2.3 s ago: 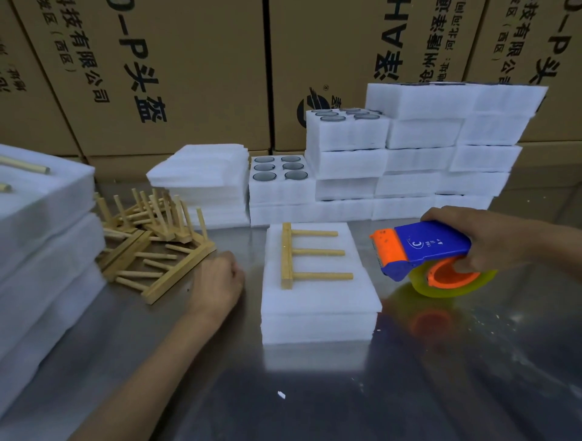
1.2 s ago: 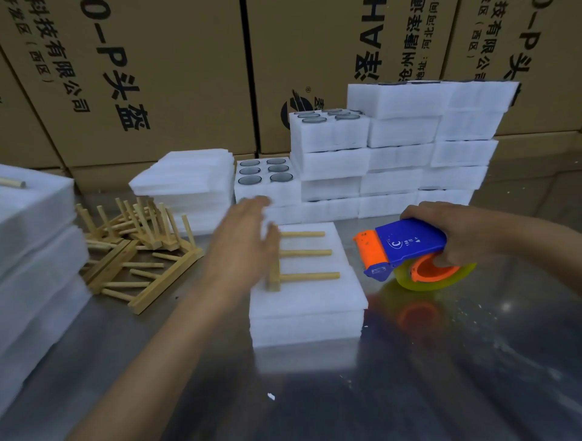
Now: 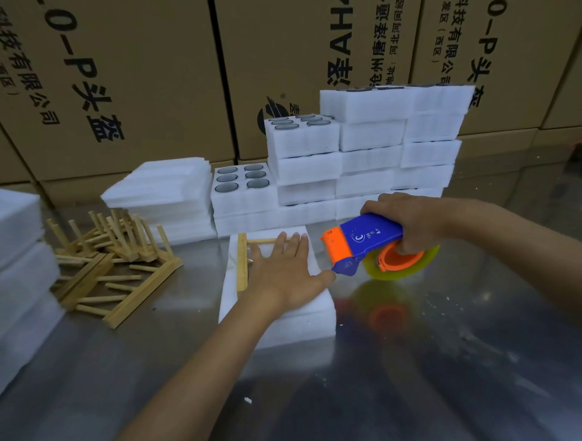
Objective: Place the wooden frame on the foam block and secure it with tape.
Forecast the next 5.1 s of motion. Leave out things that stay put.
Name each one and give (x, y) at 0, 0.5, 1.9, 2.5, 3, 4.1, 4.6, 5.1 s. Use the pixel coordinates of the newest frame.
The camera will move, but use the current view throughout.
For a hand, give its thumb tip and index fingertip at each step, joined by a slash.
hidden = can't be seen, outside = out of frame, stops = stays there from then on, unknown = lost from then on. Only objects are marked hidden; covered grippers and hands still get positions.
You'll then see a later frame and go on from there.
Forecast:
blue and orange tape dispenser: (375, 244) (387, 241) (350, 260) (361, 271) (396, 262) (365, 239) (368, 227) (372, 216)
left hand: (331, 268)/(305, 232) (328, 267)/(308, 233) (330, 268)/(320, 238) (331, 266)/(322, 242) (329, 269)/(329, 254) (329, 268)/(330, 254) unknown
right hand: (391, 250)/(362, 219) (408, 249)/(377, 216) (341, 250)/(329, 237) (347, 258)/(343, 241) (397, 260)/(375, 234) (370, 222)/(339, 209) unknown

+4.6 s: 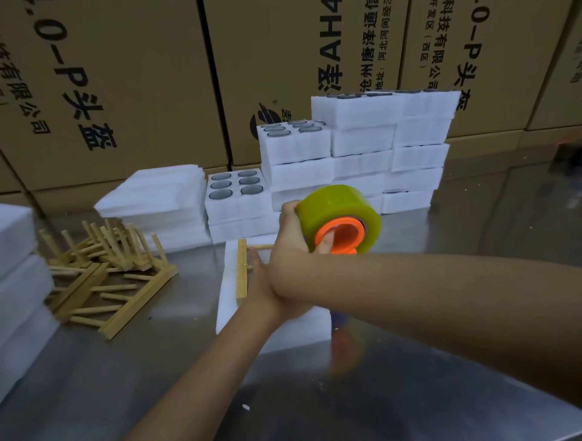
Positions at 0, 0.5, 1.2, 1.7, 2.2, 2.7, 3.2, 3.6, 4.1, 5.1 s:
blue and orange tape dispenser: (361, 231) (364, 220) (361, 240) (365, 246) (375, 250) stops
white foam block with cover sheet: (273, 307) (273, 307) (273, 307) (273, 307) (273, 307) (273, 307) (273, 307) (274, 299) (270, 290) (493, 206)
three-peg wooden frame: (245, 266) (245, 266) (245, 266) (245, 266) (245, 266) (245, 266) (245, 266) (254, 272) (255, 267) (468, 175)

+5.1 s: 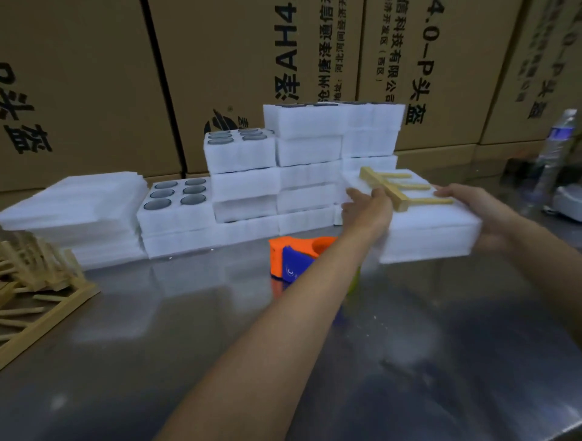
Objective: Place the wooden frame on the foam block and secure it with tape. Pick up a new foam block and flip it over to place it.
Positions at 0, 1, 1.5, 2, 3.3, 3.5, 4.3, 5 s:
white foam block with cover sheet: (418, 221) (348, 257) stops
three-peg wooden frame: (398, 188) (389, 223) stops
white foam block holding six cups: (240, 150) (240, 150) (240, 150) (227, 149) (153, 322) (151, 321) (139, 356) (139, 356)
thin white foam sheet: (77, 197) (77, 197) (77, 197) (77, 197) (77, 197) (77, 197) (77, 197) (79, 184)
left hand: (373, 189)/(349, 192) (333, 186)/(308, 165) (228, 169)/(191, 152) (201, 160)/(192, 135) (136, 370)/(134, 326) (130, 370)/(137, 331) (66, 215)/(57, 185) (51, 223)/(69, 191)
right hand: (436, 197)/(417, 202) (366, 191)/(361, 182) (268, 160)/(274, 161) (246, 154)/(253, 149) (208, 316)/(220, 309) (206, 307)/(227, 304) (248, 275)/(241, 283) (252, 282)/(244, 286)

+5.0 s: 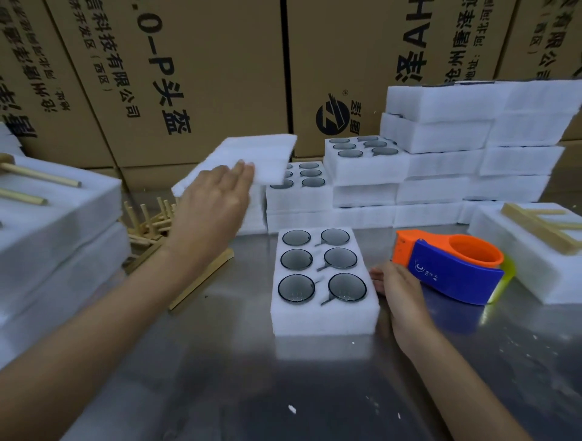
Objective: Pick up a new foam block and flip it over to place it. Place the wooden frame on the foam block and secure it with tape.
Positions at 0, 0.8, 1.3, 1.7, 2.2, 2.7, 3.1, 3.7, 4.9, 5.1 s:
blue and orange tape dispenser: (453, 266) (453, 266) (453, 266) (453, 266) (453, 266) (455, 261) (439, 255) (418, 245) (437, 269) (437, 277)
thin white foam sheet: (247, 159) (320, 265) (319, 269) (322, 275) (335, 293) stops
three-peg wooden frame: (202, 277) (202, 277) (206, 270) (301, 227) (307, 251) (309, 251) (304, 252) stops
left hand: (227, 191)/(240, 165) (326, 287)/(333, 263) (205, 280)/(200, 271) (272, 242)/(288, 228) (275, 245)/(298, 250) (277, 243)/(301, 238) (307, 226)/(324, 213) (364, 214)/(386, 219) (366, 238)/(383, 256) (380, 231)/(383, 253)
right hand: (378, 271)/(369, 274) (352, 273)/(344, 253) (349, 269)/(341, 249) (348, 268)/(349, 247) (349, 271)/(357, 245) (414, 251)/(419, 231) (429, 256)/(464, 258) (430, 258)/(437, 245) (465, 287)/(445, 272) (457, 293)/(447, 282)

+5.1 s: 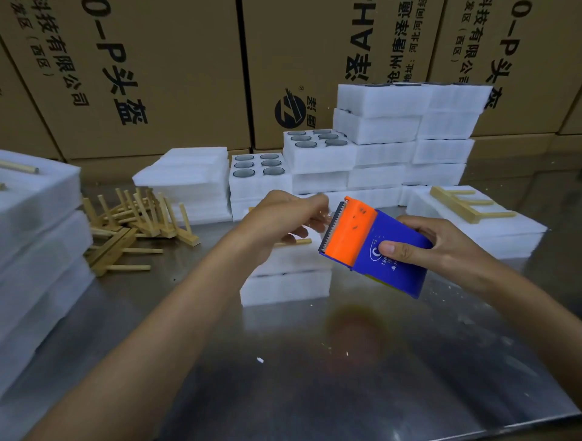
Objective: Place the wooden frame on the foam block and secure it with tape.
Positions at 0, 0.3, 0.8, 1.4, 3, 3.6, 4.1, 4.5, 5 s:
blue and orange tape dispenser: (377, 246) (393, 260) (392, 266) (413, 270) (384, 218) (376, 223) (371, 226) stops
left hand: (327, 206)/(331, 223) (343, 212)/(342, 223) (333, 198)/(335, 205) (265, 188)/(265, 198) (205, 198)/(208, 206) (189, 217)/(194, 223) (206, 235)/(202, 258) (223, 247)/(217, 265) (237, 250)/(229, 249)
right hand: (383, 247)/(380, 244) (400, 238)/(380, 249) (390, 220)/(376, 245) (383, 234)/(407, 270) (351, 172)/(374, 204) unknown

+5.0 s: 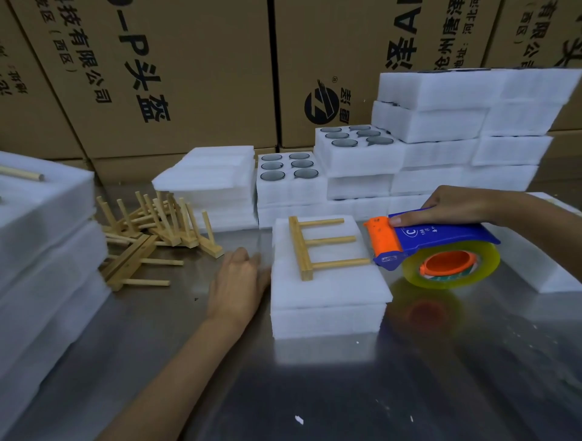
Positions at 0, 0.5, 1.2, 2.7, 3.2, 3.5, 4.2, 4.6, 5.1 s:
blue and orange tape dispenser: (435, 247) (441, 238) (449, 209) (484, 240) (471, 249) (442, 258) (439, 253) (404, 249) (406, 256)
left hand: (265, 266)/(256, 264) (339, 255)/(322, 214) (334, 264)/(323, 214) (354, 235)/(347, 214) (355, 237)/(347, 214) (356, 238)/(350, 213) (356, 239)/(351, 213) (354, 251)/(349, 225) (355, 251)/(349, 226)
right hand: (390, 218)/(425, 237) (397, 207)/(426, 225) (404, 180)/(433, 197) (435, 209)/(473, 224) (415, 232)/(452, 235) (383, 248)/(418, 239) (385, 251)/(415, 234) (356, 240)/(369, 211) (366, 242)/(380, 221)

